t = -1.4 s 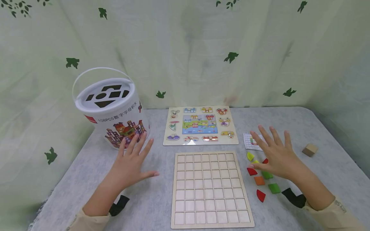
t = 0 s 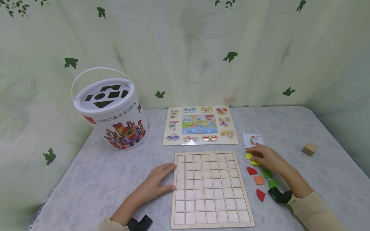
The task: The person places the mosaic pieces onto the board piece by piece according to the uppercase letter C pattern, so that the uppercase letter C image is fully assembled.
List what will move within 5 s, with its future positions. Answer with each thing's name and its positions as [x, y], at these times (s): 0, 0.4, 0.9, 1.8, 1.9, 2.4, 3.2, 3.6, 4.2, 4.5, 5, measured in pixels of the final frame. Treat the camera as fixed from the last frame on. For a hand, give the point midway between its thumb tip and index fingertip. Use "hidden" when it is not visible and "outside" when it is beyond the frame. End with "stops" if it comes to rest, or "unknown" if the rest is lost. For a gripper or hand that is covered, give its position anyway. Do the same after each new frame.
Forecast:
yellow quarter-circle tile: [249, 156] [248, 154] [219, 149] [198, 164] stops
red square tile: [267, 161] [267, 161] [267, 161] [267, 161] [267, 161] [267, 161] [267, 161] [267, 161] [267, 158] [259, 154] [221, 154]
right hand: [242, 155] [242, 154] [213, 152] [191, 165] [191, 165] [192, 166] [231, 153] [254, 158] [261, 159] [251, 156] [216, 156]

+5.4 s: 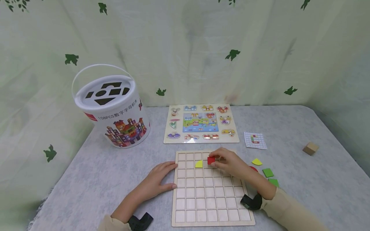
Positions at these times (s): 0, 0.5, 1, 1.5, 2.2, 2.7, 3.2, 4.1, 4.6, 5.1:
yellow quarter-circle tile: [257, 162] [257, 162] [257, 162] [257, 162] [257, 162] [254, 158] [229, 154] [216, 163] stops
right hand: [204, 160] [203, 163] [202, 164] [224, 156] [250, 162] [245, 157] [221, 153] [209, 162] [208, 164] [222, 159]

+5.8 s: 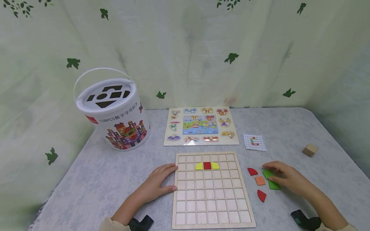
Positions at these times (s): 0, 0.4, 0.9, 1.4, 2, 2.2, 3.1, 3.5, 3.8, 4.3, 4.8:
green square tile: [268, 174] [267, 171] [245, 162] [207, 167] [203, 174] [202, 174] [199, 174] stops
green square tile: [274, 185] [274, 185] [274, 185] [274, 185] [274, 185] [274, 185] [274, 185] [274, 185] [274, 185] [274, 185] [250, 169]
right hand: [258, 172] [259, 172] [239, 163] [202, 168] [197, 175] [196, 174] [205, 172] [239, 173] [256, 182] [267, 188] [243, 171]

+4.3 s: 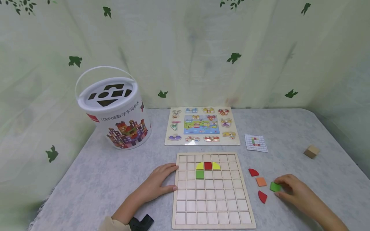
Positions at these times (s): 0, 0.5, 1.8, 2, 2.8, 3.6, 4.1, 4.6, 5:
green square tile: [276, 187] [252, 170] [200, 183] stops
red quarter-circle tile: [254, 173] [254, 173] [254, 173] [254, 173] [254, 173] [251, 170] [249, 172] [239, 172] [213, 186]
right hand: [268, 189] [245, 172] [195, 184] [195, 184] [229, 169] [242, 170] [242, 172] [232, 173] [208, 189]

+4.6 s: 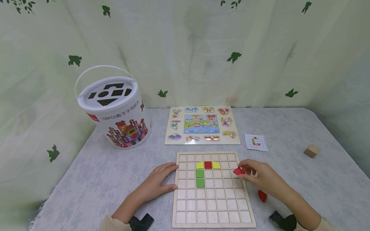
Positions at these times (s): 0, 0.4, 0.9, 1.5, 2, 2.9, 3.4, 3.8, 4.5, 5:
red quarter-circle tile: [239, 171] [213, 186] [203, 193] stops
orange square tile: [261, 181] [261, 181] [261, 181] [261, 181] [261, 181] [261, 181] [259, 178] [237, 180] [212, 192] [210, 193]
right hand: [232, 173] [208, 188] [197, 194] [196, 194] [209, 187] [252, 178] [251, 178] [231, 181] [205, 193] [205, 192]

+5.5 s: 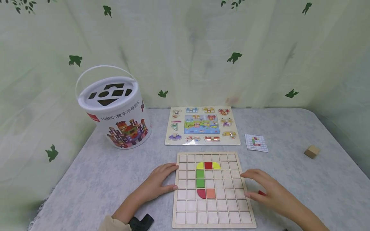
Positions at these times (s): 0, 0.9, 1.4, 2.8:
right hand: [237, 185] [252, 193] [247, 193] unknown

